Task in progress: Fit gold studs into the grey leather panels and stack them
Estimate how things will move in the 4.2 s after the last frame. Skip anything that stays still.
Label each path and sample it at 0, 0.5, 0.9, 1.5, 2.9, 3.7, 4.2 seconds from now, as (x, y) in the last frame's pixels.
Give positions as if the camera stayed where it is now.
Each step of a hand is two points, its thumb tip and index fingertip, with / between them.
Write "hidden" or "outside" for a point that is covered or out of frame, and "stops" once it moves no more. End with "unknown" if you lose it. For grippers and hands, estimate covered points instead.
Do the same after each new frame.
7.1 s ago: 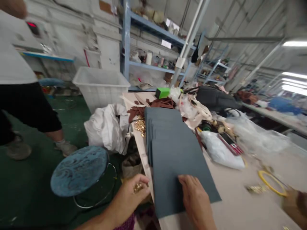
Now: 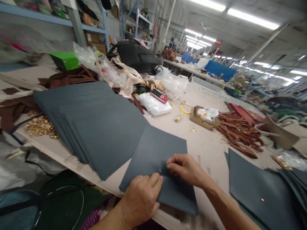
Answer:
grey leather panel: (161, 166) (158, 164) (162, 161) (165, 166) (269, 194) (256, 183) (256, 183)
handful of gold studs: hidden hidden hidden hidden (162, 189) (112, 197) (79, 203)
gold stud: (160, 173) (184, 178) (212, 183) (264, 193) stops
left hand: (155, 199)/(162, 180) (153, 199)/(162, 181) (150, 190)/(162, 178) (149, 193)/(162, 183) (168, 190)/(164, 168) unknown
right hand: (169, 165)/(168, 167) (163, 172)/(160, 175) (162, 171)/(162, 173) (174, 168)/(170, 164) (240, 184)/(237, 177) unknown

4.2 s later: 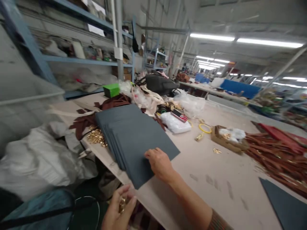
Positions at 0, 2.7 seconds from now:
right hand: (150, 156)/(146, 158) (230, 153)/(229, 156)

